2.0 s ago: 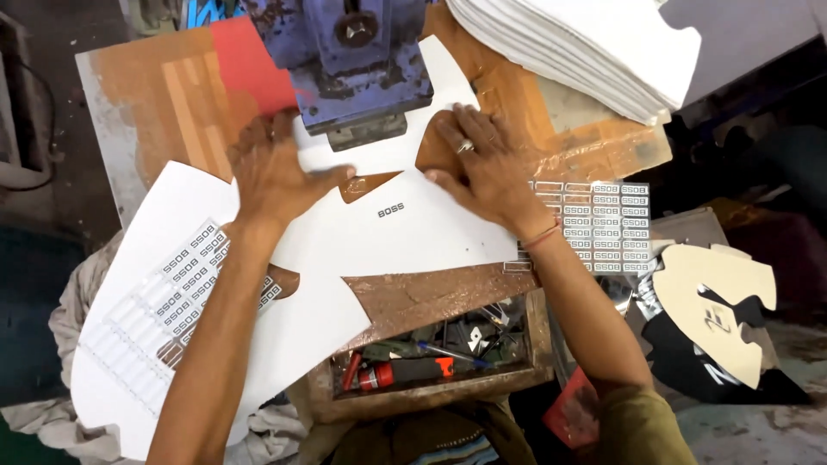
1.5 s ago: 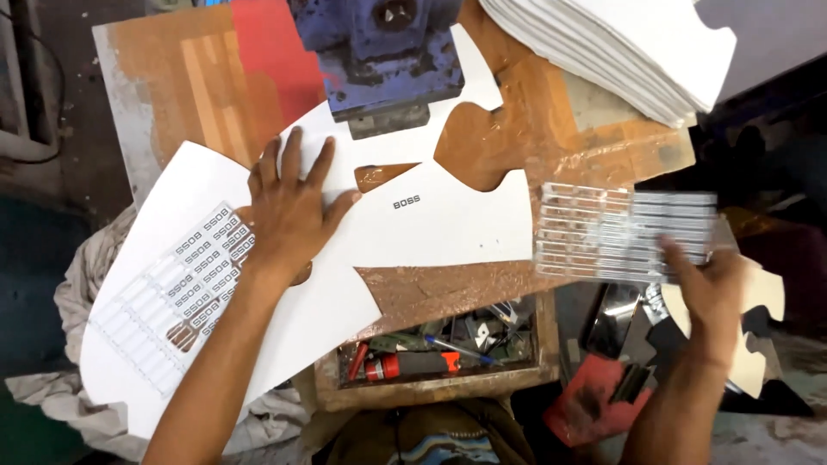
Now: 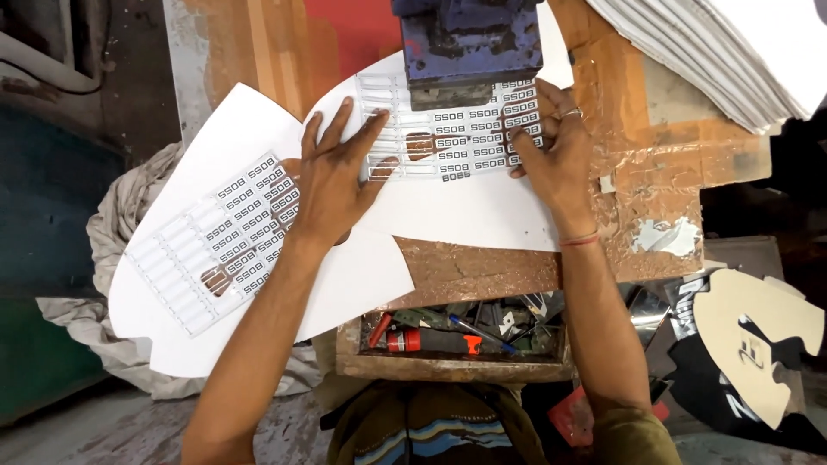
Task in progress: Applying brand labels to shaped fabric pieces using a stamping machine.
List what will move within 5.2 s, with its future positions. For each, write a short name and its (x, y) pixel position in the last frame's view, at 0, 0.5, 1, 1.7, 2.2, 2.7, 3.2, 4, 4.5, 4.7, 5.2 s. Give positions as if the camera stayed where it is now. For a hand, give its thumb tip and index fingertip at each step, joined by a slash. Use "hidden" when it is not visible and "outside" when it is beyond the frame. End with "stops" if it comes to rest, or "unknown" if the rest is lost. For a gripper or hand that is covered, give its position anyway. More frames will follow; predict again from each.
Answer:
white shaped fabric piece: (233, 253) (233, 253) (247, 263) (421, 224) (313, 254) (196, 303) (165, 310) stops
white shaped fabric piece: (446, 165) (448, 166) (473, 159) (473, 159) (473, 159) (473, 159) (435, 174) (257, 251) stops
white shaped fabric piece: (756, 32) (756, 32) (756, 32) (756, 32) (756, 32) (756, 32) (756, 32) outside (476, 195) (462, 155) (466, 159)
clear BOSS label sheet: (217, 243) (217, 243) (234, 249) (401, 237) (597, 232) (630, 227) (668, 221) stops
clear BOSS label sheet: (447, 129) (448, 129) (461, 118) (461, 118) (461, 118) (461, 118) (439, 140) (233, 242) stops
left hand: (391, 165)/(383, 113) (390, 169)/(383, 114) (217, 234)/(185, 169) (406, 189)/(398, 180) (278, 211)/(256, 176) (179, 261)/(131, 258) (395, 94)/(370, 56) (312, 176)/(306, 111) (434, 183)/(387, 97) (423, 124)/(383, 35) (415, 154)/(383, 95)
right hand: (518, 131)/(537, 84) (517, 134)/(536, 85) (551, 208)/(552, 205) (455, 207)/(458, 196) (630, 211)/(646, 206) unknown

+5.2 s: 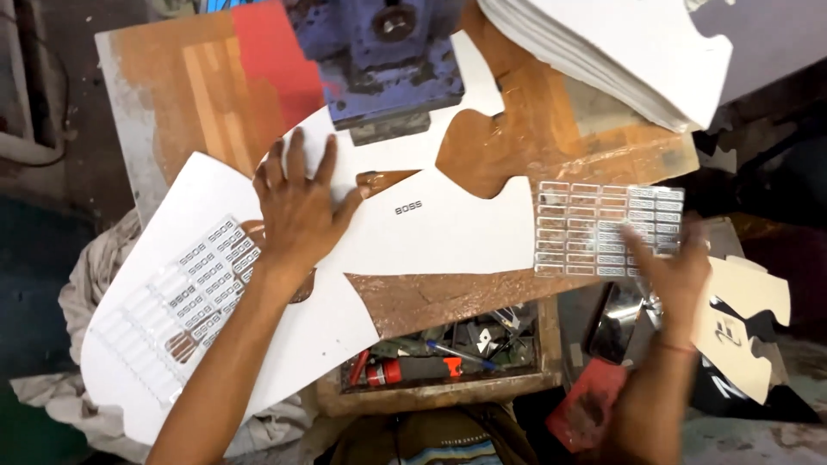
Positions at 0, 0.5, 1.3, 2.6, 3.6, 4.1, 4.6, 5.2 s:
white shaped fabric piece: (213, 316) (213, 316) (213, 316) (217, 311) (358, 257) (133, 382) (83, 429) (83, 429)
white shaped fabric piece: (403, 196) (393, 194) (373, 198) (381, 222) (381, 222) (381, 222) (292, 232) (271, 242)
clear BOSS label sheet: (609, 230) (401, 190) (383, 154) (391, 150) (391, 150) (391, 150) (353, 170) (247, 203)
clear BOSS label sheet: (181, 307) (181, 307) (181, 307) (200, 308) (409, 366) (508, 196) (503, 211) (549, 208)
left hand: (364, 192)/(324, 140) (361, 209)/(335, 155) (351, 204)/(323, 152) (198, 272)/(158, 212) (335, 234)/(328, 215) (119, 435)/(51, 455) (289, 155)/(240, 128) (178, 233)/(132, 226)
right hand: (623, 228)/(683, 210) (506, 199)/(525, 162) (454, 146)/(470, 104) (493, 210)/(495, 184) (458, 321)/(444, 305) (569, 194)/(574, 196) (584, 194)/(589, 183) (592, 198)/(637, 169)

